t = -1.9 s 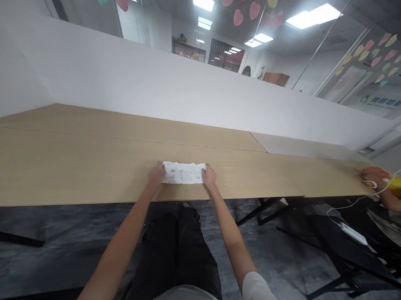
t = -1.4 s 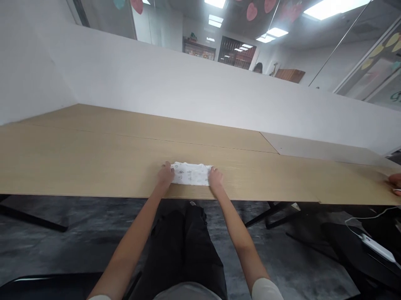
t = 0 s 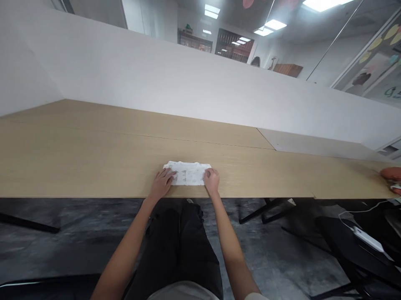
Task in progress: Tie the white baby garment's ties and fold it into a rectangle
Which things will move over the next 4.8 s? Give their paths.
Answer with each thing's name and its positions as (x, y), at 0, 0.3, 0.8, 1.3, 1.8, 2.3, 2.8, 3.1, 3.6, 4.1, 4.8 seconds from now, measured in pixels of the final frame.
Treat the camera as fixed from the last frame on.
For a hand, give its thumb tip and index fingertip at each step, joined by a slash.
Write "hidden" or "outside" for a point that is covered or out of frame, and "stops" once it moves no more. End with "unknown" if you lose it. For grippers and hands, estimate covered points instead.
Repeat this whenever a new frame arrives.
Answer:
left hand: (172, 177)/(176, 172) (172, 176)/(174, 172) (166, 168)/(166, 162) (165, 168)/(167, 163) (164, 171)/(164, 167) (163, 171)/(164, 169) (171, 175)/(172, 170) (171, 174)/(171, 172) (169, 172)/(169, 168) (167, 174)/(169, 171) (169, 174)/(170, 171)
right hand: (208, 172)/(204, 172) (208, 173)/(205, 172) (210, 174)/(207, 170) (210, 174)/(206, 170) (210, 172)/(207, 172) (213, 172)/(211, 170) (199, 173)/(198, 171) (202, 173)/(199, 172) (208, 172)/(204, 170) (202, 169)/(201, 168) (205, 168)/(204, 168)

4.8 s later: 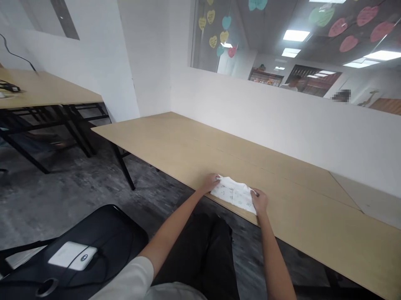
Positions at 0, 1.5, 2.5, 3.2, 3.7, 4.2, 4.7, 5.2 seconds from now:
white patterned baby garment: (234, 193) (232, 193) (243, 181) (233, 187) stops
left hand: (219, 181)/(220, 179) (219, 179)/(217, 178) (221, 156)/(220, 153) (226, 162)/(220, 164) (216, 162)/(213, 163) (208, 156)/(203, 158) (220, 170)/(220, 168) (217, 173)/(218, 168)
right hand: (252, 189)/(250, 189) (253, 194)/(251, 192) (292, 183)/(287, 181) (257, 174)/(261, 179) (260, 177)/(261, 184) (271, 187)/(273, 191) (251, 182)/(250, 179) (246, 187)/(246, 182)

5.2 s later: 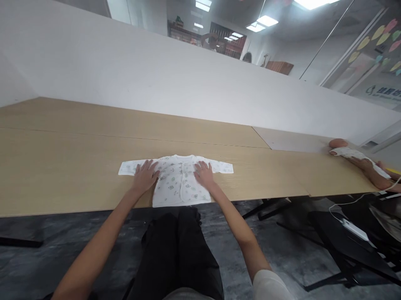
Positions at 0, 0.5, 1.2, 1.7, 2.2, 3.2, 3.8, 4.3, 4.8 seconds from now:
left hand: (158, 171)/(158, 164) (161, 191)/(163, 178) (181, 164)/(181, 165) (180, 164)/(180, 165) (181, 165)/(183, 164) (181, 173)/(181, 173) stops
right hand: (195, 172)/(194, 166) (194, 188)/(192, 187) (186, 164)/(183, 163) (186, 165)/(184, 165) (186, 165)/(184, 163) (186, 173)/(185, 172) stops

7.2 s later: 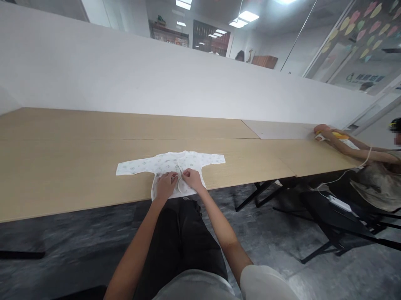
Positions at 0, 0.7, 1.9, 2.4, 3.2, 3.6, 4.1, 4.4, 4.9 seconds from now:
left hand: (176, 177)/(177, 176) (172, 165)/(174, 166) (175, 161)/(177, 161) stops
right hand: (184, 175)/(182, 176) (185, 162)/(182, 161) (180, 161)/(178, 160) (181, 161)/(177, 157) (179, 161)/(180, 159) (179, 162)/(179, 160) stops

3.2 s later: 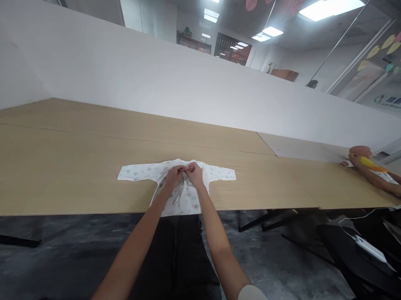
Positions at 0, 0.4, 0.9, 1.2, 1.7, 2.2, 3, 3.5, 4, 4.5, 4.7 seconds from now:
left hand: (184, 169)/(186, 169) (183, 169)/(185, 170) (182, 169)/(184, 167) (183, 169)/(183, 165) (182, 169)/(184, 168) (181, 171)/(184, 168) (180, 183)/(183, 183) (183, 176)/(184, 178) stops
right hand: (187, 171)/(188, 168) (187, 172)/(187, 170) (186, 171)/(187, 170) (186, 171)/(187, 171) (187, 172)/(187, 171) (188, 170)/(183, 170) (185, 183)/(186, 180) (188, 176)/(188, 178) stops

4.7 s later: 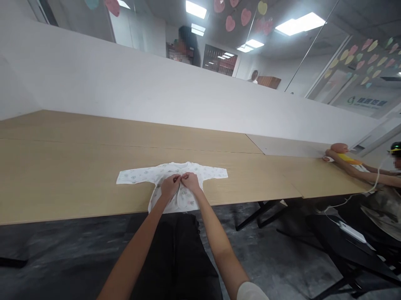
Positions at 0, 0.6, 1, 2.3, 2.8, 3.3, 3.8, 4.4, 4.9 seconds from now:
left hand: (179, 177)/(180, 177) (177, 177)/(179, 177) (177, 177)/(179, 177) (176, 183)/(176, 182) (176, 192)/(178, 192) (180, 189)/(180, 188) stops
right hand: (183, 180)/(181, 179) (182, 178)/(179, 179) (183, 178)/(180, 179) (182, 178)/(181, 179) (181, 190)/(178, 190) (183, 187)/(179, 189) (184, 189)/(182, 184) (182, 188)/(183, 186) (182, 190)/(183, 188)

